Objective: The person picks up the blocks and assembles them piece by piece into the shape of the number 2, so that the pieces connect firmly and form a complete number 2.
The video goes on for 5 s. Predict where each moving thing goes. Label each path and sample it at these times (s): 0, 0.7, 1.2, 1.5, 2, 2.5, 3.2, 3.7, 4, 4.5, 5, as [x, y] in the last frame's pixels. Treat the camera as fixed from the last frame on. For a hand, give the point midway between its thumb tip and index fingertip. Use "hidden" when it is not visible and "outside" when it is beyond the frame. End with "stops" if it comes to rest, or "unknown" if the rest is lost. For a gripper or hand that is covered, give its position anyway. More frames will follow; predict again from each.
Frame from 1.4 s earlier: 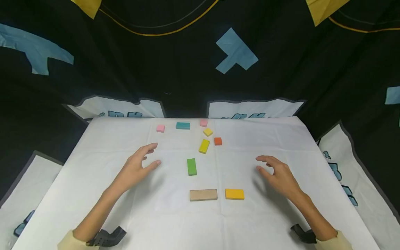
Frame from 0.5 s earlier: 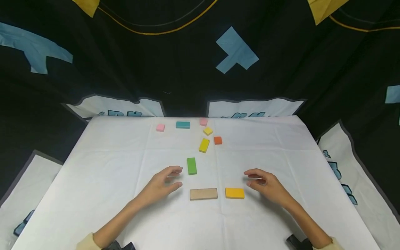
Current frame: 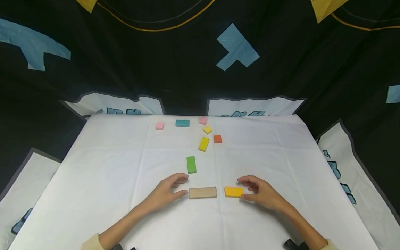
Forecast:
left hand: [184, 183] [188, 190] [191, 192] [193, 192] [194, 191] [194, 192] [193, 192] [193, 188] [193, 186] stops

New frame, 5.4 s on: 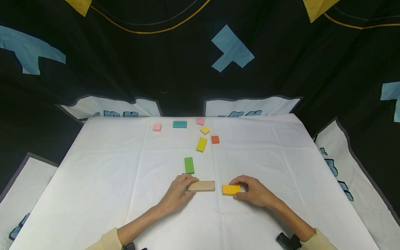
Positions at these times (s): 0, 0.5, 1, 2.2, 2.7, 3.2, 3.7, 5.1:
golden-orange rectangular block: [231, 190] [228, 187] [226, 186] stops
left hand: [193, 185] [192, 186] [193, 186] [193, 186] [193, 186] [193, 186] [193, 186] [183, 164]
right hand: [226, 190] [223, 187] [220, 186] [215, 187] [211, 187] stops

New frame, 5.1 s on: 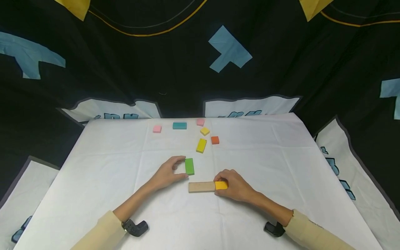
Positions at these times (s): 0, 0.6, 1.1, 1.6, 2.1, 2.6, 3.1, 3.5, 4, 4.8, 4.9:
green rectangular block: [189, 167] [189, 167] [190, 166] [189, 166] [191, 167] [194, 168] [197, 170] [198, 171] [200, 172] stops
left hand: [183, 165] [184, 165] [184, 165] [184, 165] [185, 165] [189, 167] [191, 169] [192, 170] stops

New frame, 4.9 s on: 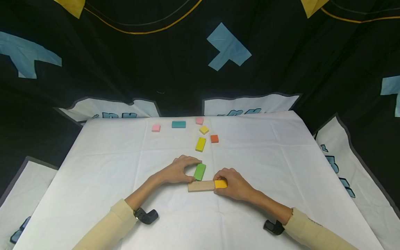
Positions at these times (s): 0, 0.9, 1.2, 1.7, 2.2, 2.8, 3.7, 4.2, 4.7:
left hand: [194, 170] [194, 170] [194, 166] [195, 171] [196, 178] stops
right hand: [210, 186] [210, 186] [210, 186] [210, 186] [210, 187] [210, 186] [210, 166] [205, 151] [200, 145]

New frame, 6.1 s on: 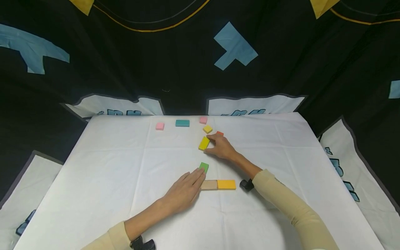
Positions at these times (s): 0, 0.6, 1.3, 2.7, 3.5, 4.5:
lemon-yellow rectangular block: [204, 143] [206, 147] [208, 154] stops
right hand: [201, 144] [202, 147] [204, 154] [203, 156] [203, 155] [205, 151]

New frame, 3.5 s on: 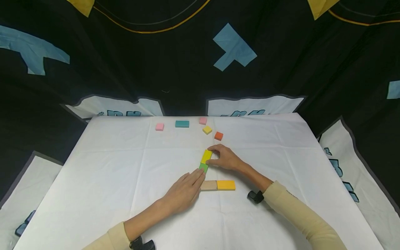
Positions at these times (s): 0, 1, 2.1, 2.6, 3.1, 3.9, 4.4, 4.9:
small red-orange square block: [219, 136] [219, 136] [219, 136] [219, 136] [218, 136] [218, 137] [215, 140] [211, 145]
right hand: [203, 156] [204, 151] [215, 134] [215, 135] [214, 135] [213, 135] [210, 139] [206, 144]

